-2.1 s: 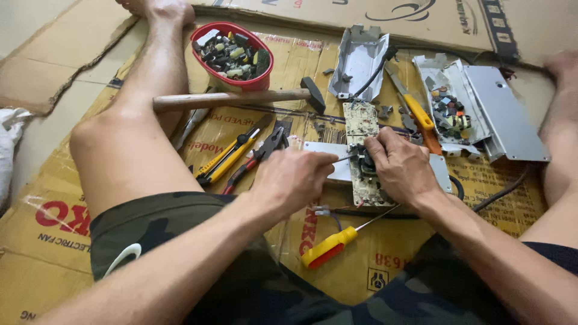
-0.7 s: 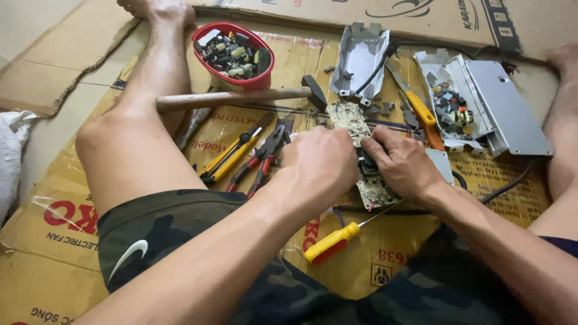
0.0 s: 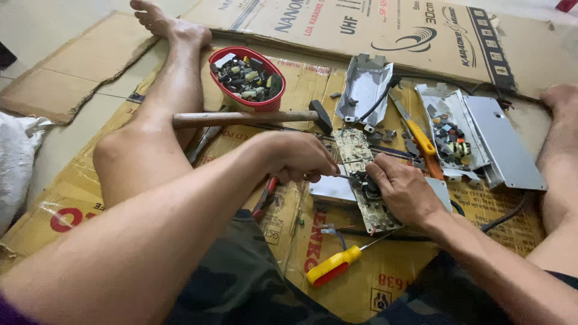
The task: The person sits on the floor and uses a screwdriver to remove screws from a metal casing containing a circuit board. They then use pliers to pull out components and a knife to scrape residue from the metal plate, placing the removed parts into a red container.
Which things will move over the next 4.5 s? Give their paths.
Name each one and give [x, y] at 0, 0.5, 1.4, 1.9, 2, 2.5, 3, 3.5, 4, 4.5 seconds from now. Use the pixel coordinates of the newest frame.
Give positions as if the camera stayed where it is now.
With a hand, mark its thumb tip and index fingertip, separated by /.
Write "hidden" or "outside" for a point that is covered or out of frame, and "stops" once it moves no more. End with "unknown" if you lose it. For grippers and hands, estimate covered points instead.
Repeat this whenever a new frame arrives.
amber-handled flat screwdriver: [338, 175] [345, 174] [349, 202] [352, 219] [352, 219] [317, 211] stops
red and black pliers: [268, 191] [268, 191] [268, 191] [268, 191] [268, 191] [270, 175] [270, 174] [315, 186] [319, 191] [308, 177]
left hand: [332, 170]/[337, 169] [338, 165]/[343, 163] [337, 185]/[335, 184] [341, 218]/[345, 217] [343, 215]/[343, 218] [271, 187]/[253, 169] [267, 190]/[253, 178] [290, 184]/[301, 167] [304, 187]/[312, 170] [288, 176]/[302, 156]
right hand: [369, 164]/[375, 178] [368, 168]/[376, 179] [365, 167]/[380, 177] [356, 186]/[377, 173] [356, 182]/[379, 175] [359, 172]/[376, 172] [354, 199]/[371, 178] [357, 209]/[373, 178] stops

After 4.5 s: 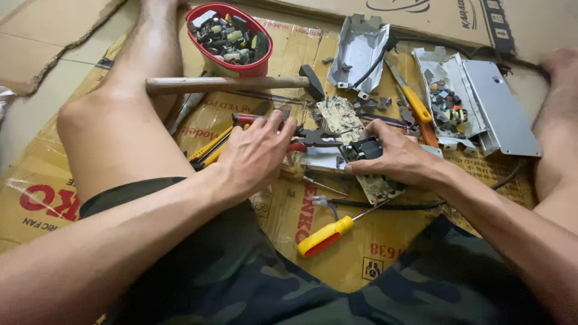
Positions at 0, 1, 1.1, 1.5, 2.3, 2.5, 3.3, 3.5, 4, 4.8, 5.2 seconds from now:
circuit board: [359, 148] [362, 149] [362, 148] [360, 147] [362, 153] [362, 153] [359, 148] [359, 149] [357, 146] [345, 111] [345, 111]
red and black pliers: [296, 138] [316, 151] [322, 152] [318, 151] [233, 117] [241, 118] [311, 152] [315, 153] [324, 152] [286, 133] [220, 101]
left hand: [276, 144]/[291, 122] [305, 155]/[295, 140] [310, 169]/[297, 153] [319, 170]/[310, 184] [248, 144]/[242, 136] [250, 149]/[251, 138] [303, 147]/[301, 131] [295, 156]/[303, 137] [318, 175]/[310, 190] [285, 140]/[279, 125] [229, 111]/[230, 117]
right hand: [346, 174]/[364, 144] [348, 172]/[367, 143] [347, 173]/[367, 144] [346, 165]/[364, 140] [299, 45]/[285, 63] [297, 28]/[308, 47] [374, 135]/[369, 130] [373, 135]/[368, 130] [373, 137]/[368, 134] [346, 112]/[331, 129] [309, 20]/[295, 49]

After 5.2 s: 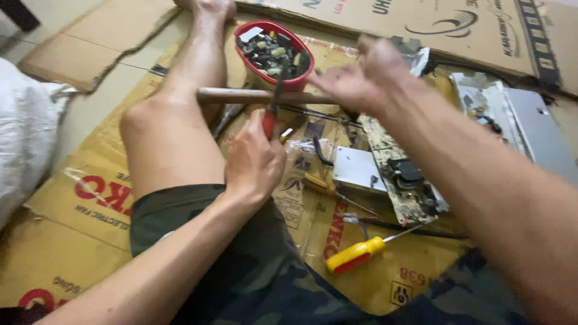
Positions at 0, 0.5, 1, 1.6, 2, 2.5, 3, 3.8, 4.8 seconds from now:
circuit board: [397, 172] [389, 162] [400, 173] [396, 174] [408, 172] [410, 167] [421, 166] stops
amber-handled flat screwdriver: [334, 191] [334, 191] [334, 191] [334, 191] [334, 191] [334, 191] [334, 191] [386, 186] [392, 180]
red and black pliers: [270, 116] [327, 150] [318, 140] stops
yellow and red screwdriver: [359, 254] [359, 254] [359, 254] [375, 249] [358, 218] [327, 205] [310, 221] stops
left hand: [273, 124]/[272, 129] [305, 158]/[310, 147] [307, 155]/[296, 147] [374, 259]/[352, 240] [362, 214]/[340, 215] [316, 187]/[309, 186] [305, 165]/[309, 153] [378, 192]/[368, 201] [385, 196]/[361, 198]
right hand: [358, 44]/[339, 69] [377, 185]/[399, 152] [412, 187]/[422, 159] [413, 187]/[425, 164] [423, 168]/[444, 174] [421, 177]/[430, 186] [405, 172]/[421, 155] [396, 195]/[423, 163] [397, 195]/[420, 162]

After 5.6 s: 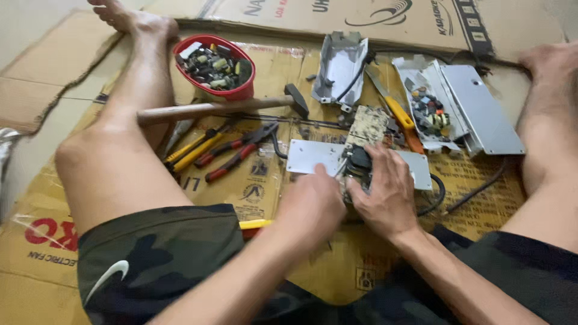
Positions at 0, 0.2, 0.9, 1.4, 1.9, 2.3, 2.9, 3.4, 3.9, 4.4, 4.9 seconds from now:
circuit board: [361, 152] [362, 151] [364, 154] [360, 155] [353, 206] [347, 201] [355, 211] [360, 225] [363, 212] [352, 205] [351, 202]
amber-handled flat screwdriver: [340, 172] [340, 165] [333, 165] [333, 168] [300, 165] [302, 177] [304, 183] [289, 177] [287, 175] [291, 188] [311, 190]
left hand: [327, 185]/[318, 174] [344, 187]/[338, 183] [340, 173]/[346, 163] [329, 169]/[334, 161] [302, 163]/[311, 169] [304, 181]/[310, 184] [308, 187]/[313, 187] [291, 182]/[293, 183] [289, 178]/[293, 177] [297, 194]/[302, 191] [314, 192]/[319, 189]
right hand: [348, 183]/[366, 147] [351, 185]/[366, 148] [352, 184]/[368, 147] [353, 187]/[365, 147] [355, 162]/[391, 142] [359, 203]/[407, 183] [371, 204]/[416, 178] [371, 219]/[401, 207] [382, 197]/[393, 152] [333, 188]/[348, 148] [337, 175]/[349, 147]

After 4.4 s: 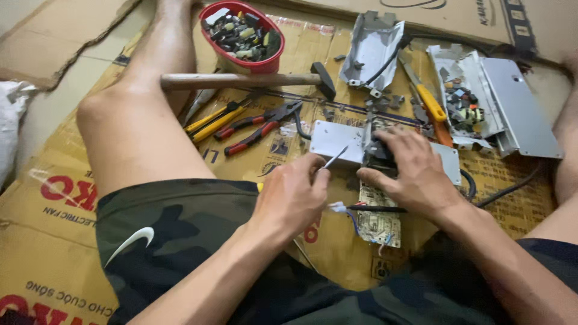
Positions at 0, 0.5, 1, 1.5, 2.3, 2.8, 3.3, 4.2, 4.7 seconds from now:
circuit board: [379, 191] [378, 188] [379, 185] [375, 184] [396, 158] [394, 153] [369, 181] [374, 177] [376, 184]
amber-handled flat screwdriver: [328, 163] [348, 168] [354, 162] [359, 158] hidden hidden hidden [360, 134] [357, 138]
left hand: [324, 174]/[326, 172] [342, 173]/[345, 171] [347, 178]/[350, 169] [348, 177]/[349, 178] [373, 165]/[372, 174] [368, 159]/[371, 165] [380, 123]/[379, 126] [354, 130]/[354, 131] [346, 132]/[349, 142]
right hand: [357, 172]/[375, 133] [362, 160]/[376, 132] [365, 160]/[375, 132] [365, 157]/[376, 133] [376, 161]/[389, 143] [374, 160]/[387, 140] [369, 164]/[392, 135] [364, 166]/[391, 141] [369, 168]/[393, 143]

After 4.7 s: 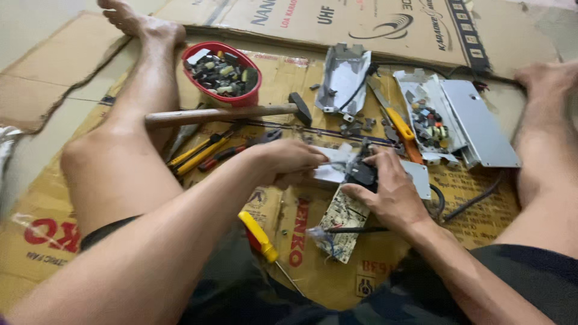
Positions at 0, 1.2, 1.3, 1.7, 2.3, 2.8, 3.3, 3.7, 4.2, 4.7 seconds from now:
circuit board: [350, 204] [351, 204] [350, 200] [341, 180] [334, 170] [338, 165] [316, 154] [328, 151] [342, 153] [326, 149]
amber-handled flat screwdriver: [327, 163] [246, 177] stops
yellow-handled knife: [392, 114] [392, 114] [392, 114] [392, 114] [392, 114] [387, 113] [384, 122] [370, 147] [383, 138] [374, 146]
black power cable with connectors: [372, 229] [372, 229] [379, 231] [376, 208] [368, 213] [375, 208] [365, 193] [363, 192] [368, 189] [375, 217]
small grey flat piece: [340, 157] hidden hidden [391, 161] [383, 159] [377, 132] [375, 139] [366, 163] [384, 161] [390, 167]
left hand: [320, 157]/[323, 165] [335, 210]/[314, 213] [351, 241]/[321, 233] [337, 207]/[327, 207] [299, 208]/[288, 199] [312, 201]/[317, 200] [304, 195]/[308, 191] [334, 189]/[332, 183] [350, 192]/[348, 185] [307, 172]/[309, 170]
right hand: [345, 188]/[365, 163] [354, 120]/[360, 122] [381, 104]/[388, 112] [404, 164]/[400, 175] [392, 171]/[390, 172] [386, 140]/[388, 138] [381, 149]/[385, 151] [371, 178]/[373, 176] [394, 171]/[389, 176] [394, 180]/[389, 181]

